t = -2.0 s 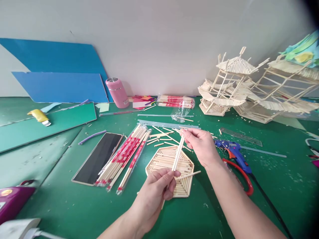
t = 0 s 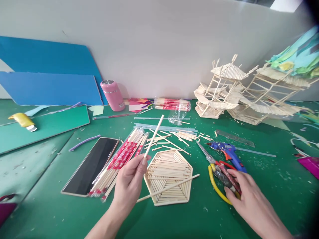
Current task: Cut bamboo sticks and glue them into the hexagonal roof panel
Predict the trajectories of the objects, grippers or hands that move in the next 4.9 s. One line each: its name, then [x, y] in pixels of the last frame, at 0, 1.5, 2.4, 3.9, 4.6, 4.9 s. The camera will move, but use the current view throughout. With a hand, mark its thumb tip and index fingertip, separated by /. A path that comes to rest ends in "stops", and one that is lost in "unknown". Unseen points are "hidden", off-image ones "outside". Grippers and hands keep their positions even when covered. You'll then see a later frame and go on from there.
bamboo stick: [153, 139] [192, 149] [197, 154] [196, 157] [192, 153] [193, 152]
red and yellow scissors: [220, 172] [196, 180] [197, 182] [197, 189] stops
left hand: [148, 161]/[151, 158] [174, 167]/[178, 175] [174, 170]/[178, 178] [177, 172]/[179, 184] [176, 170]/[177, 179] [174, 170]/[176, 179]
right hand: [228, 184]/[228, 171] [194, 199]/[200, 168] [196, 198]/[198, 171] [202, 211]/[194, 179] [193, 209]/[187, 181] [194, 208]/[189, 179]

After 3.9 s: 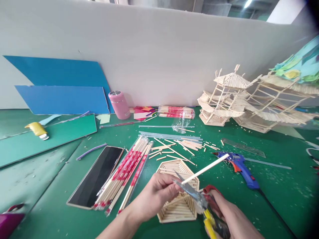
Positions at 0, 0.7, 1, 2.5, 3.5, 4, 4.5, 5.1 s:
bamboo stick: [203, 170] [199, 164] [200, 164] [198, 163] [198, 166] [190, 156] [175, 150] [182, 186]
red and yellow scissors: [206, 206] [205, 207] [204, 204] [206, 207] [207, 211] [211, 203] [233, 192] [234, 194]
left hand: [184, 186]/[187, 199] [183, 183]/[184, 193] [181, 183]/[183, 194] [181, 183]/[182, 194] [182, 186]/[184, 194] [176, 178]/[178, 186] [171, 169]/[173, 175] [177, 185]/[180, 190]
right hand: [212, 231]/[202, 193] [202, 229]/[194, 195] [203, 228]/[196, 193] [203, 226]/[196, 201] [204, 229]/[198, 207] [214, 225]/[205, 189] [237, 200]/[240, 188] [191, 180]/[185, 179]

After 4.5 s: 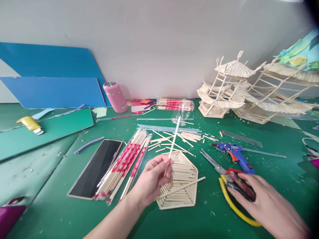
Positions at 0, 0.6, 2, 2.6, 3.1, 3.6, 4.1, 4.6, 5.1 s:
bamboo stick: [173, 141] [181, 176] [163, 181] [172, 179] [172, 179] [172, 179] [172, 179] [172, 179] [169, 178]
bamboo stick: [178, 189] [178, 189] [178, 189] [178, 189] [178, 189] [178, 189] [176, 188] [156, 162] [144, 163]
left hand: [169, 160]/[172, 166] [176, 175]/[178, 179] [150, 149]/[151, 150] [160, 159]/[162, 158] [158, 158]/[162, 156] [175, 141]/[180, 139] [188, 182]/[190, 195] [160, 154]/[164, 153] [147, 150]/[151, 150]
right hand: [233, 187]/[237, 176] [189, 170]/[183, 169] [167, 189]/[160, 191] [165, 170]/[160, 165] [184, 189]/[176, 189] [182, 190]/[179, 194] [189, 183]/[187, 186] [194, 165]/[189, 164] [182, 182]/[181, 188]

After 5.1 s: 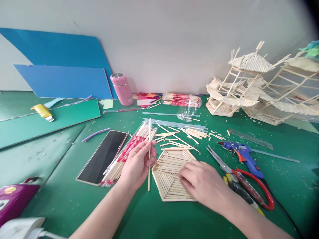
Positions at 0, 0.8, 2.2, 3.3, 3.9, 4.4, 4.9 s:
bamboo stick: [173, 172] [180, 159] [180, 159] [186, 155] [191, 151] [191, 150] [192, 146]
bamboo stick: [149, 155] [157, 166] [173, 179] [178, 174] [182, 167] [182, 167] [179, 159]
left hand: [152, 143]/[156, 143] [162, 151]/[166, 156] [178, 165]/[182, 178] [178, 168]/[186, 175] [182, 171]/[185, 180] [182, 171]/[187, 180] [180, 167]/[183, 173]
right hand: [185, 176]/[184, 182] [179, 164]/[179, 170] [176, 154]/[173, 166] [186, 145]/[183, 155] [190, 142]/[186, 151] [190, 141]/[186, 151] [195, 136]/[186, 141]

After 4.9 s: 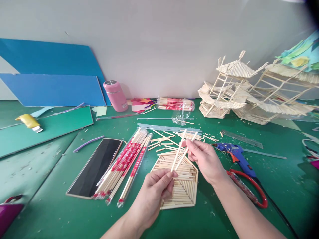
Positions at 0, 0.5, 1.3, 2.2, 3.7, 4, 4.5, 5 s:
bamboo stick: [186, 151] [164, 178] [178, 178] stops
bamboo stick: [174, 165] [142, 135] [168, 146] [192, 144] [205, 158] [206, 162] [204, 159] [205, 158]
red and yellow scissors: [237, 182] [237, 182] [231, 180] [211, 188] [207, 193] [209, 197] stops
left hand: [176, 172]/[179, 179] [145, 153]/[148, 150] [165, 161]/[170, 165] [182, 164]/[184, 173] [185, 174]/[187, 185] [188, 177]/[190, 192] [188, 175]/[189, 188] [185, 176]/[188, 189]
right hand: [189, 141]/[181, 146] [163, 184]/[169, 185] [235, 193]/[237, 177] [215, 211]/[214, 177] [210, 215]/[201, 183] [208, 218]/[201, 183] [208, 217]/[200, 184] [210, 219]/[201, 186]

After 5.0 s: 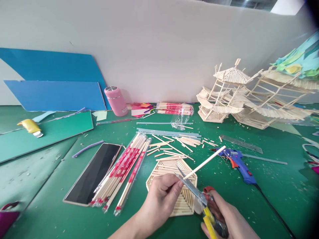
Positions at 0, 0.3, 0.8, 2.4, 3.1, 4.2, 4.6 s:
bamboo stick: [203, 164] [203, 164] [201, 164] [215, 189] [174, 188] stops
red and yellow scissors: [206, 204] [206, 204] [206, 203] [234, 190] stops
left hand: [183, 183]/[186, 196] [185, 183]/[187, 196] [185, 182]/[186, 194] [183, 190]/[185, 198] [175, 204]/[180, 208] [155, 168]/[160, 169] [173, 146]/[178, 144]
right hand: [210, 229]/[200, 193] [206, 229]/[199, 193] [204, 223]/[199, 198] unknown

